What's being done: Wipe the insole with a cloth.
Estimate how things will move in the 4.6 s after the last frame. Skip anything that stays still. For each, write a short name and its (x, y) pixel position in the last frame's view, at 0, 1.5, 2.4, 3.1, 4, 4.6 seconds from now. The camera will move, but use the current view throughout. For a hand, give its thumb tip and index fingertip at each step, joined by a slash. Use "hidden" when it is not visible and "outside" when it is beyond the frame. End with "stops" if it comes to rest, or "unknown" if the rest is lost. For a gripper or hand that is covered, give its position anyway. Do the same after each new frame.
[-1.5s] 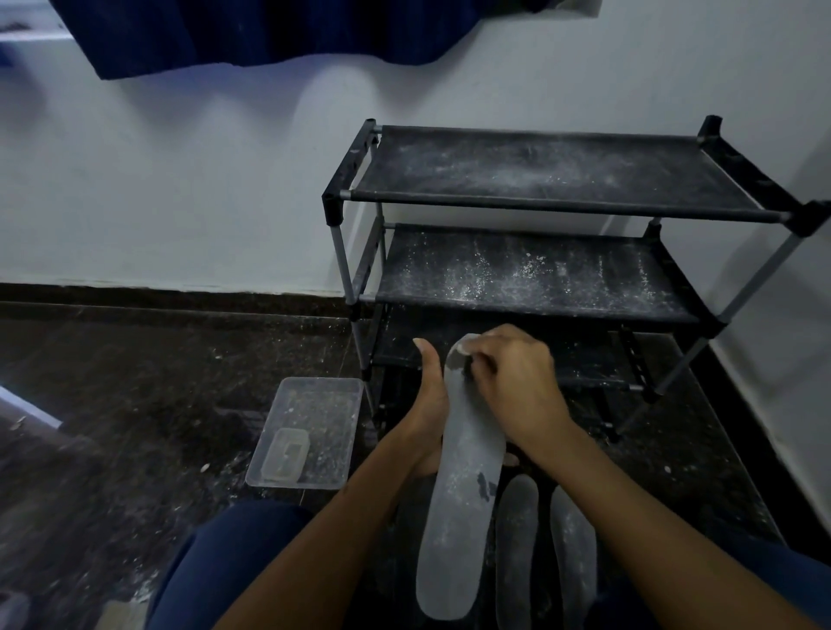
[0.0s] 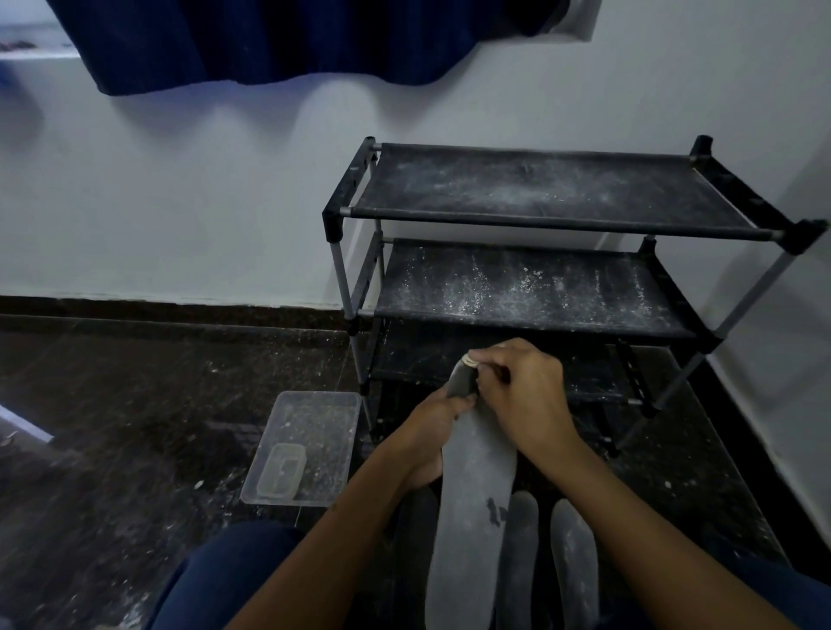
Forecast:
grey insole: (471, 500) (473, 494) (456, 494) stops
small white cloth: (470, 361) (486, 356) (475, 361) (477, 366) (464, 384) (456, 378)
left hand: (479, 401)/(499, 389) (470, 396)/(489, 382) (461, 382)/(485, 384) (452, 375)/(476, 375) (436, 372)/(462, 381) (439, 374)/(463, 381)
right hand: (487, 364)/(469, 353) (492, 360)/(483, 352) (484, 366)/(475, 358) (484, 368)/(478, 366) (474, 387)/(463, 384) (467, 383)/(456, 375)

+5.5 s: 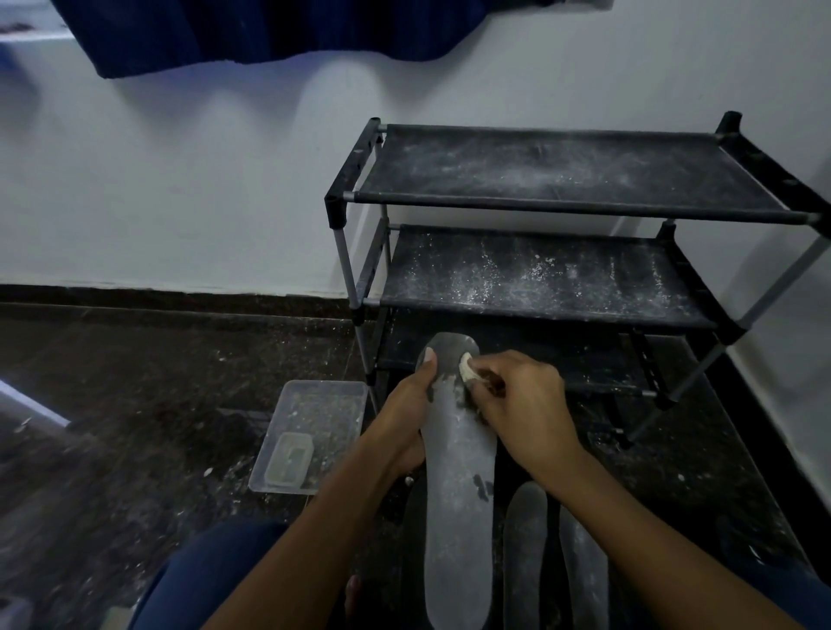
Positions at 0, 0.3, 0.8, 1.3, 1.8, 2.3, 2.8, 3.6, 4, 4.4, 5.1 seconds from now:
grey insole: (460, 478) (459, 479) (455, 481) (462, 467) (465, 471) (465, 469) (462, 466) (453, 461) (445, 463) (450, 466) (445, 447)
small white cloth: (467, 370) (440, 388) (440, 386) (431, 387) (440, 370) (447, 361) (450, 370) (447, 361) (416, 417) (423, 391) (422, 422)
left hand: (434, 353)/(474, 374) (426, 347)/(477, 375) (423, 340)/(481, 376) (417, 338)/(483, 371) (423, 346)/(481, 372) (421, 349)/(482, 373) (433, 342)/(488, 372) (391, 333)/(487, 370) (366, 330)/(465, 353) (376, 331)/(473, 372) (397, 329)/(461, 356)
right hand: (471, 378)/(466, 364) (446, 399)/(436, 401) (442, 388)/(434, 390) (435, 388)/(427, 391) (440, 367)/(437, 382) (449, 361)/(448, 372) (452, 380)/(448, 384) (453, 371)/(446, 347) (417, 426)/(405, 418) (420, 400)/(414, 399) (424, 434)/(412, 424)

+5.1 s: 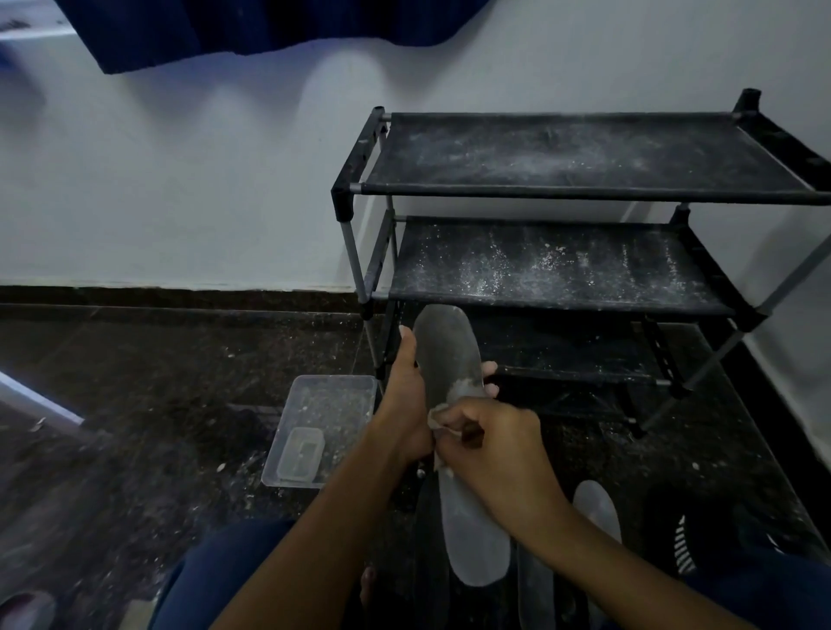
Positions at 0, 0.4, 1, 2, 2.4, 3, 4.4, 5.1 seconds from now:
grey insole: (460, 442) (464, 419) (468, 426) (454, 423) (458, 384) (456, 388) (457, 381) (459, 342)
small white cloth: (438, 417) (443, 387) (464, 376) (466, 400) (474, 350) (478, 352) (443, 358) (432, 373)
left hand: (408, 323)/(474, 349) (438, 336)/(491, 370) (455, 353)/(484, 374) (440, 349)/(466, 371) (458, 349)/(481, 366) (456, 352)/(478, 371) (412, 323)/(493, 348) (426, 329)/(484, 353)
right hand: (440, 429)/(427, 419) (446, 397)/(437, 396) (469, 384)/(459, 385) (468, 406)/(463, 410) (481, 358)/(472, 350) (485, 361)/(475, 355) (453, 365)/(443, 359) (438, 379)/(427, 375)

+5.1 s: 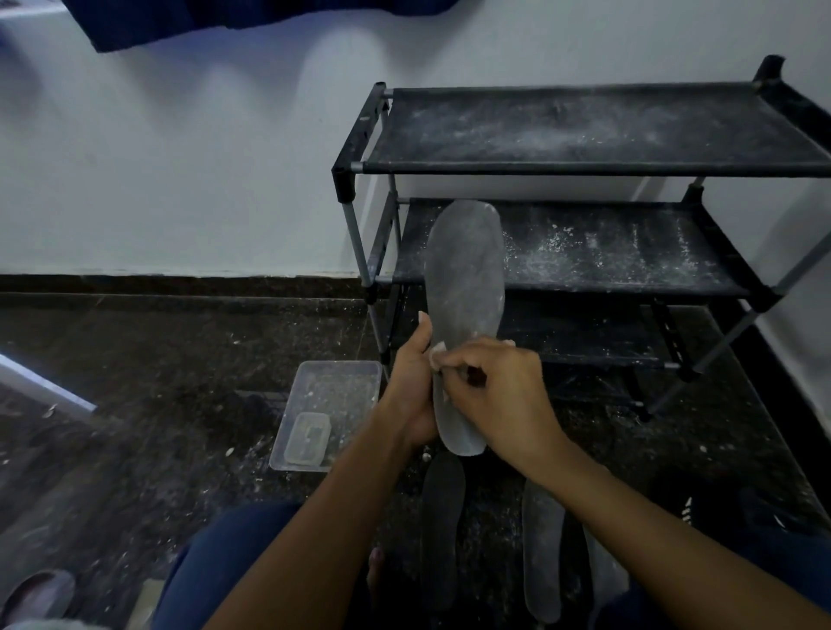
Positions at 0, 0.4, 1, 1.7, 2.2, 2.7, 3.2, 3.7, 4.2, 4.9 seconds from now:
grey insole: (465, 325) (466, 319) (456, 321) (456, 333) (444, 326) (433, 322) (423, 321) (416, 318) (427, 320) (448, 329)
small white cloth: (438, 356) (445, 343) (436, 357) (442, 407) (434, 394) (434, 395) (435, 399) (434, 398) (451, 386) (460, 361)
left hand: (431, 312)/(490, 336) (432, 308)/(492, 328) (421, 306)/(488, 319) (419, 304)/(486, 326) (407, 298)/(476, 316) (397, 300)/(470, 313) (381, 295)/(456, 304) (370, 296)/(447, 297) (397, 294)/(458, 315) (430, 308)/(483, 327)
right hand: (444, 363)/(432, 358) (450, 349)/(443, 335) (440, 358)/(431, 346) (441, 374)/(431, 366) (439, 383)/(426, 372) (440, 401)/(427, 393) (442, 401)/(432, 396) (435, 401)/(431, 402) (456, 386)/(451, 382) (472, 354)/(464, 354)

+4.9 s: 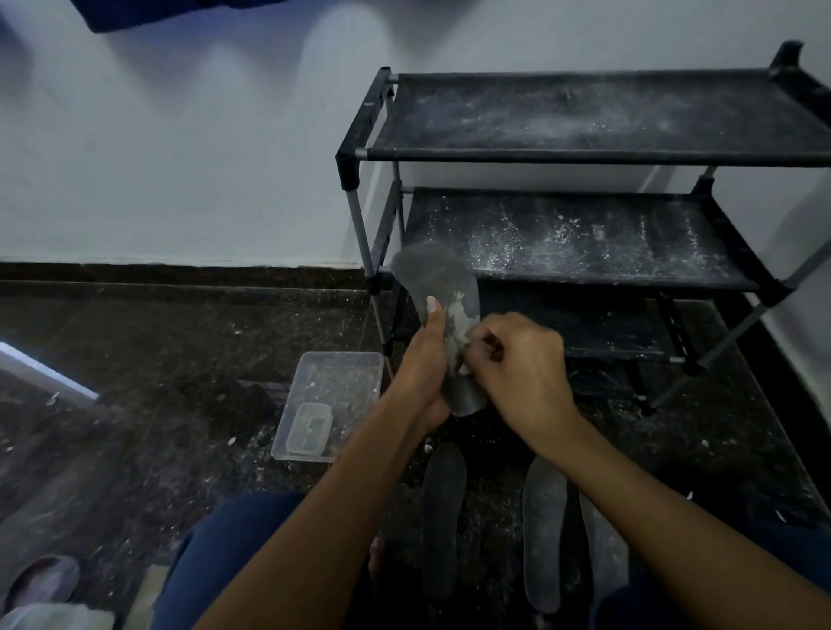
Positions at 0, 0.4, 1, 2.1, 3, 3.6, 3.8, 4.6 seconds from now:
grey insole: (453, 320) (463, 326) (473, 335) (465, 329) (475, 321) (472, 321) (465, 324) (427, 316)
small white cloth: (465, 352) (472, 353) (486, 343) (458, 390) (489, 325) (482, 333) (452, 402) (468, 417)
left hand: (435, 299)/(489, 319) (445, 305)/(496, 328) (455, 307)/(507, 328) (433, 306)/(502, 345) (442, 303)/(508, 336) (440, 305)/(504, 333) (430, 309)/(492, 337) (419, 297)/(434, 290)
right hand: (477, 346)/(469, 346) (480, 351)/(474, 351) (491, 328)/(489, 329) (458, 374)/(458, 377) (496, 315)/(496, 319) (492, 323)/(484, 315) (456, 391)/(453, 391) (463, 394)/(464, 394)

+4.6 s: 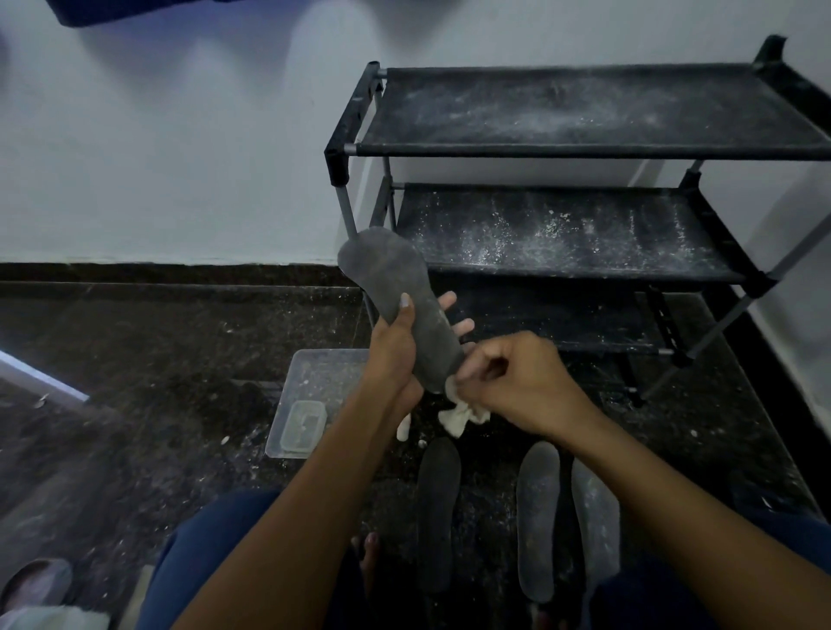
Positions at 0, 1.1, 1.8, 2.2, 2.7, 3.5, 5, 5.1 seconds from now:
grey insole: (418, 312) (415, 314) (452, 336) (451, 339) (454, 349) (461, 359) (487, 465) (487, 472)
small white cloth: (460, 410) (431, 399) (468, 357) (455, 376) (484, 416) (499, 361) (498, 506) (496, 514)
left hand: (410, 292)/(426, 285) (403, 288)/(423, 279) (443, 317)/(469, 317) (442, 321)/(469, 322) (440, 306)/(472, 319) (449, 321)/(467, 316) (478, 508)/(480, 511) (478, 511)/(478, 509)
right hand: (454, 388)/(456, 388) (428, 402)/(428, 406) (470, 350)/(469, 357) (459, 376)/(452, 377) (475, 416)/(469, 410) (494, 342)/(495, 347) (488, 497)/(498, 502) (485, 510)/(494, 514)

